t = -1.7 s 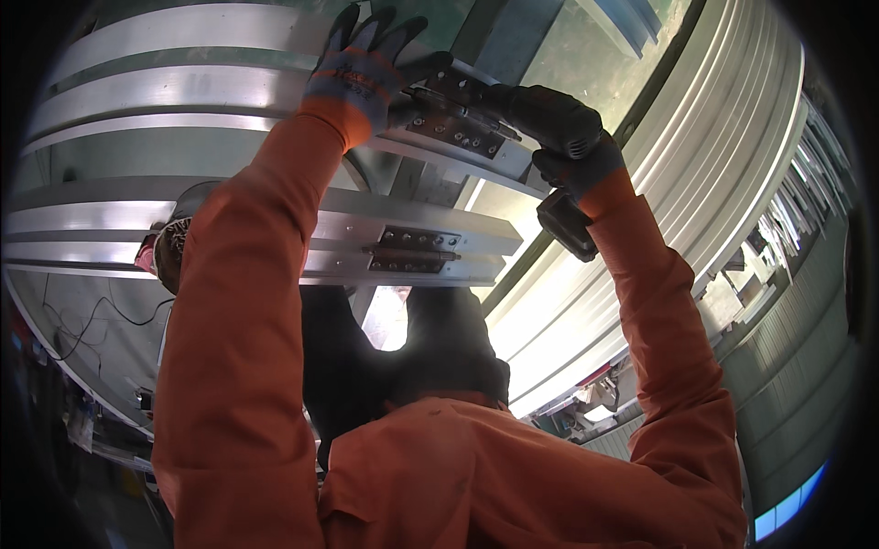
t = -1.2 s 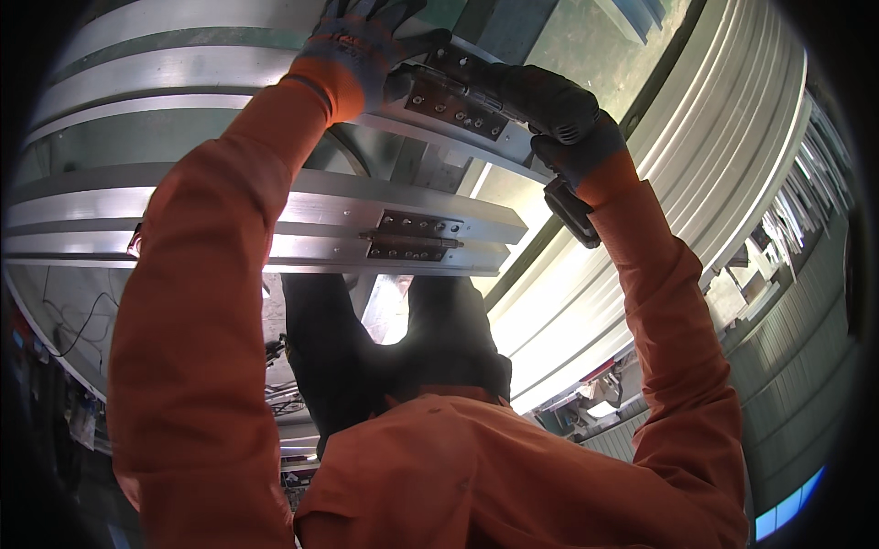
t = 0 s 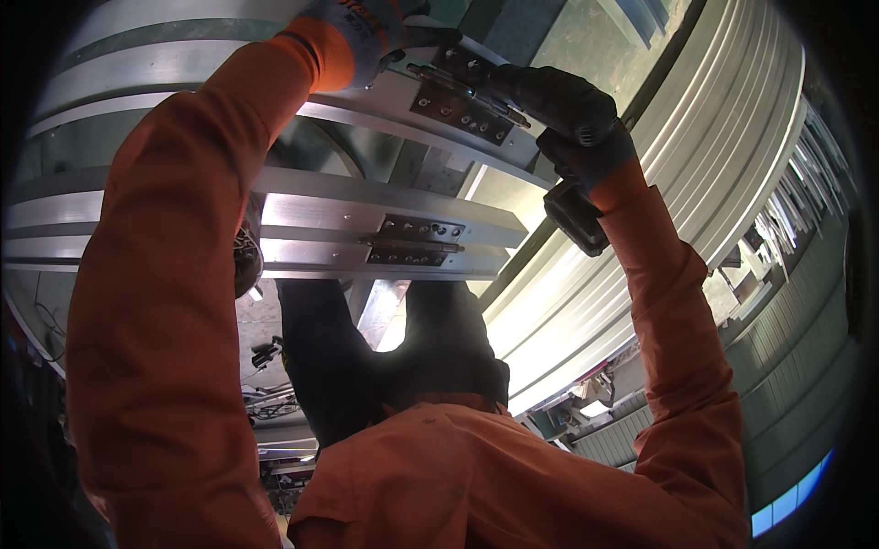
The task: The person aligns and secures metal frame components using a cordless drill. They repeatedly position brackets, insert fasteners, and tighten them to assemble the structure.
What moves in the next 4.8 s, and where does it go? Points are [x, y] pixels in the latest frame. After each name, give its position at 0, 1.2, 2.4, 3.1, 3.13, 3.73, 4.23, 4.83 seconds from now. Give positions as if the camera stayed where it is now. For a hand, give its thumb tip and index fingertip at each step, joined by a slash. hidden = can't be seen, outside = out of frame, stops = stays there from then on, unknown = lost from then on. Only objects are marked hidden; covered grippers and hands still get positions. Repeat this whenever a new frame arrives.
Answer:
black cordless drill: [569, 124] [567, 110] [428, 258] stops
small rectangular metal plate: hidden hidden [544, 161] [553, 122] [550, 121] hidden hidden hidden
left hand: [398, 52]/[450, 34] [418, 78]/[435, 11] [363, 55]/outside [527, 127]/[565, 85] [536, 128]/[569, 92] [564, 133]/[575, 116] [546, 138]/[563, 111] [549, 143]/[563, 112]
right hand: [541, 124]/[518, 88] [548, 141]/[533, 102] [522, 192]/[540, 171] [562, 111]/[562, 100] [560, 111]/[561, 99] [546, 111]/[539, 91] [539, 111]/[528, 93] [545, 119]/[536, 96]

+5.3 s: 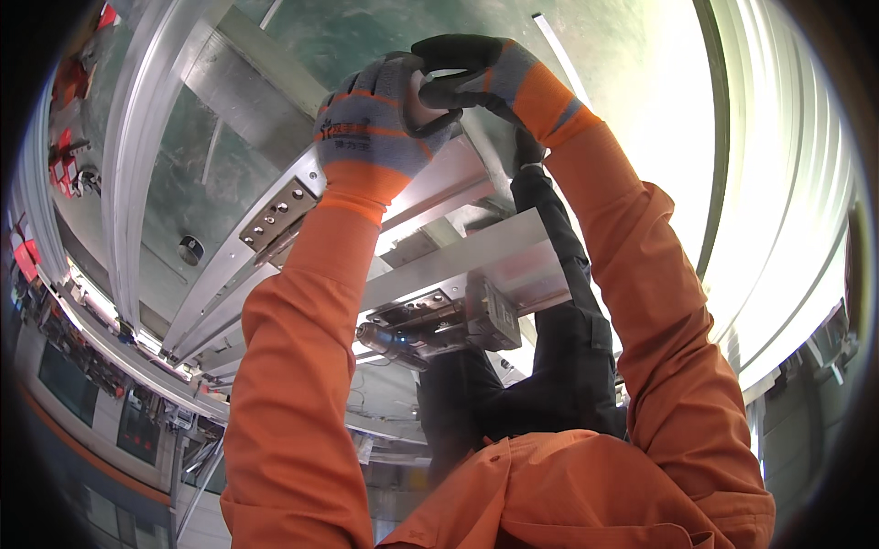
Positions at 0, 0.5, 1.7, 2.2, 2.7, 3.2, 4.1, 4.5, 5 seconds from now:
short narrow aluminum bar: hidden hidden [394, 106] [456, 84] [452, 107] [463, 120] [465, 113] [464, 105] [460, 102]
left hand: [448, 116]/[415, 65] [444, 112]/[414, 64] [427, 165]/[395, 116] [444, 119]/[407, 65] [443, 110]/[416, 61] [428, 86]/[410, 59] [428, 95]/[400, 35] [411, 93]/[413, 47] [411, 99]/[415, 48]
right hand: [421, 96]/[414, 53] [424, 99]/[413, 53] [415, 124]/[411, 123] [486, 131]/[461, 60] [454, 112]/[438, 83] [451, 110]/[452, 94] [456, 108]/[457, 96] [463, 108]/[461, 99] [456, 109]/[458, 98]

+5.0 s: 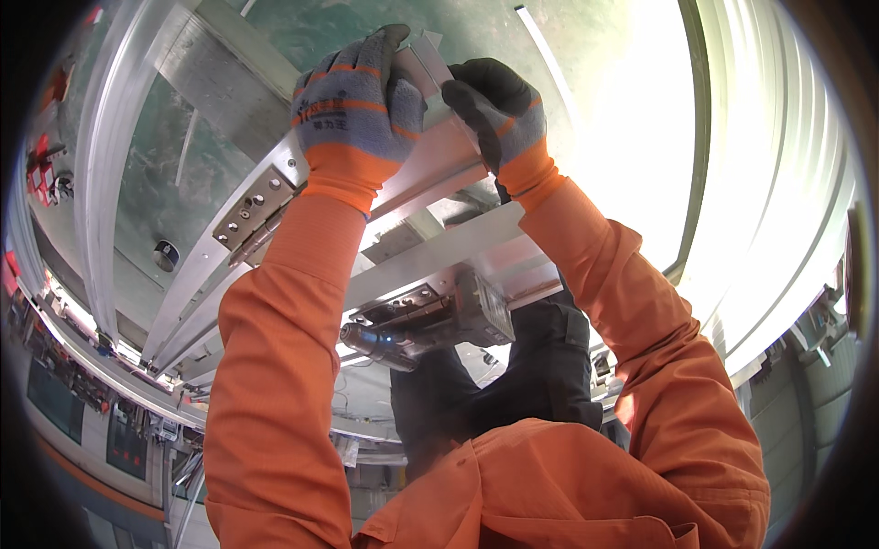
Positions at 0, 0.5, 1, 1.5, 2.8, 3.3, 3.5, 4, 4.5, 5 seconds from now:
short narrow aluminum bar: [448, 85] [495, 50] [425, 45] [477, 64] [488, 102] [456, 103] stops
small rectangular metal plate: hidden [449, 14] [431, 22] [482, 12] hidden hidden hidden hidden hidden hidden
left hand: [398, 80]/[403, 28] [406, 102]/[399, 36] [442, 117]/[392, 88] [418, 101]/[401, 33] [439, 98]/[406, 42] [440, 97]/[404, 39] [438, 94]/[403, 39] [439, 100]/[404, 37] [437, 102]/[400, 38] [438, 98]/[409, 36]
right hand: [444, 92]/[445, 82] [476, 54]/[480, 49] [425, 47]/[439, 34] [447, 64]/[428, 53] [467, 64]/[456, 61] [449, 82]/[438, 64] [452, 77]/[440, 59] [454, 85]/[440, 67] stops

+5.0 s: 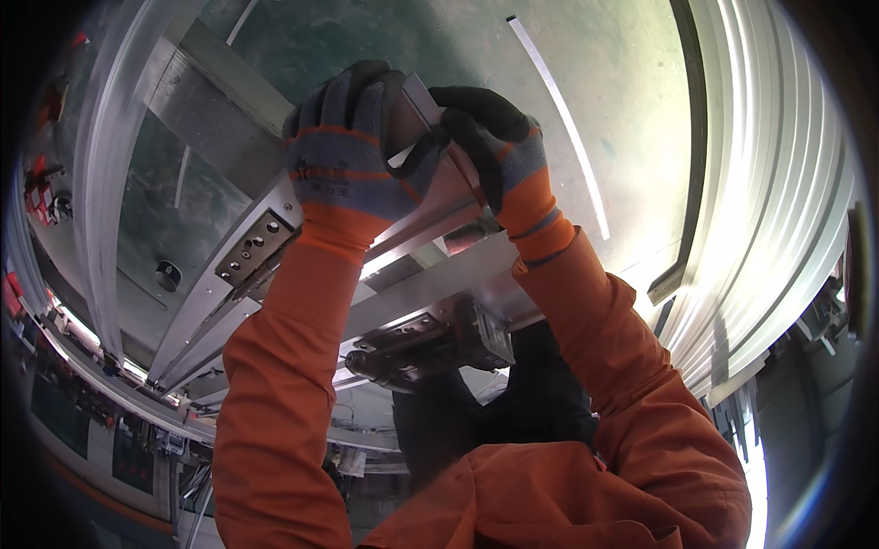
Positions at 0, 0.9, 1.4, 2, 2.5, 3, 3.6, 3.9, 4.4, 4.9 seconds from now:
black cordless drill: [431, 349] [431, 349] [431, 349] [431, 349] [431, 349] [408, 374] [444, 334] [444, 321] [344, 332] [322, 260]
short narrow aluminum bar: [445, 137] [383, 160] [381, 153] [377, 159] [402, 162] [383, 177] [276, 397] [248, 402] stops
small rectangular metal plate: hidden hidden hidden hidden hidden [447, 106] [379, 256] stops
left hand: [430, 132]/[398, 71] [434, 135]/[405, 74] [434, 138]/[407, 69] [428, 129]/[401, 71] [432, 152]/[397, 86] [355, 378]/[329, 363] [407, 347]/[367, 328] [402, 335]/[366, 321] [227, 278]/[192, 266] [239, 255]/[202, 235]
right hand: [449, 120]/[434, 101] [454, 142]/[442, 116] [439, 134]/[432, 102] [467, 127]/[438, 109] [442, 76]/[452, 69] [478, 80]/[474, 61] [435, 275]/[420, 224] [444, 351]/[426, 322] [331, 359]/[313, 339] [307, 282]/[315, 261]

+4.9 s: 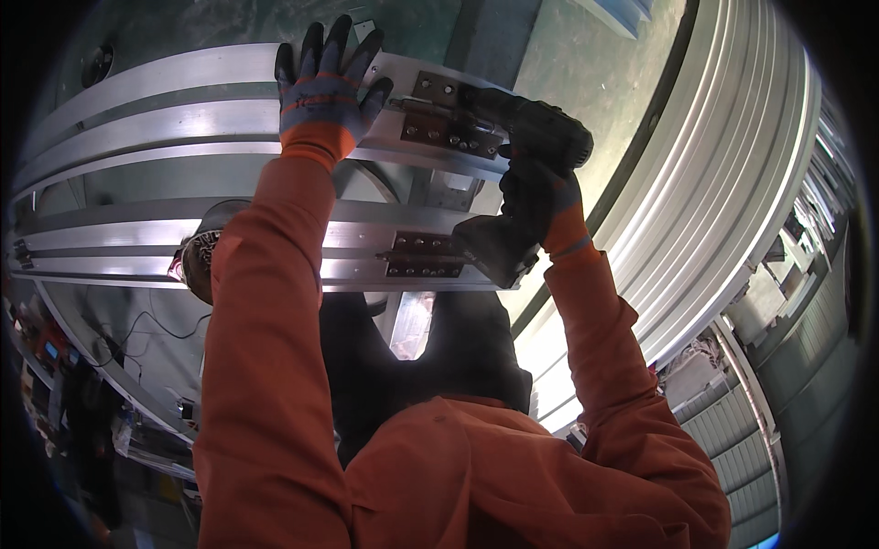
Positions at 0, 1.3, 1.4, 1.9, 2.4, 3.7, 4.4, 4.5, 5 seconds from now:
black cordless drill: [530, 154] [517, 138] [535, 133] [534, 135] [541, 150] [431, 212] stops
short narrow aluminum bar: [595, 182] [595, 182] [595, 182] hidden hidden [550, 184] [591, 196] [623, 181] [593, 149]
small rectangular metal plate: [524, 178] [524, 178] [524, 178] [524, 178] [524, 178] [516, 170] [558, 178] [595, 149] [559, 129]
left hand: [376, 81]/[374, 32] [384, 78]/[381, 32] [385, 79]/[382, 33] [387, 80]/[381, 39] [376, 83]/[373, 39] [345, 78]/[345, 30] [340, 74]/[337, 29] [339, 72]/[330, 28] [322, 70]/[329, 27]
right hand: [520, 155]/[505, 148] [521, 159]/[503, 138] [529, 149]/[509, 136] [526, 152]/[527, 152] [529, 195]/[523, 144] [511, 189]/[530, 162] [554, 184]/[562, 165] [591, 161]/[588, 159] [561, 129]/[548, 124]

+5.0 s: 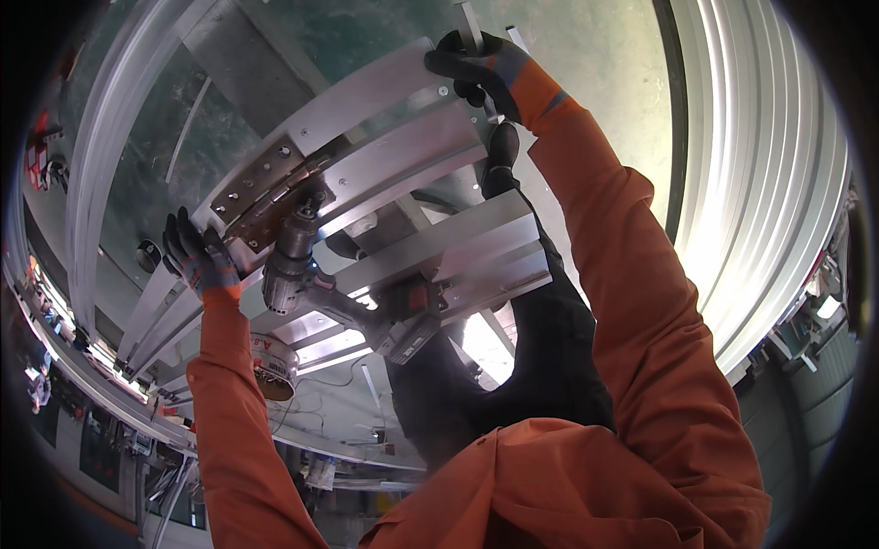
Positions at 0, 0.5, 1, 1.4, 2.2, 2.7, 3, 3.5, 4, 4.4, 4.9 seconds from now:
short narrow aluminum bar: [477, 48] [466, 41] [466, 53] [446, 89] [459, 89] [460, 98] [456, 90] stops
left hand: [210, 225]/[183, 206] [247, 177]/[199, 144] [436, 79]/[417, 34] [438, 84]/[420, 35] [410, 38]/[388, 7] [413, 134]/[378, 82] [426, 133]/[377, 77] [432, 135]/[384, 79] [406, 108]/[355, 61] [410, 100]/[360, 58] [414, 97]/[365, 59]
right hand: [422, 62]/[435, 58] [417, 63]/[413, 47] [423, 47]/[427, 61] [439, 58]/[427, 53] [444, 55]/[431, 24] [429, 54]/[432, 28] [434, 57]/[437, 28] [457, 65]/[441, 48] [450, 70]/[435, 46] [448, 70]/[436, 39] [452, 73]/[437, 53]

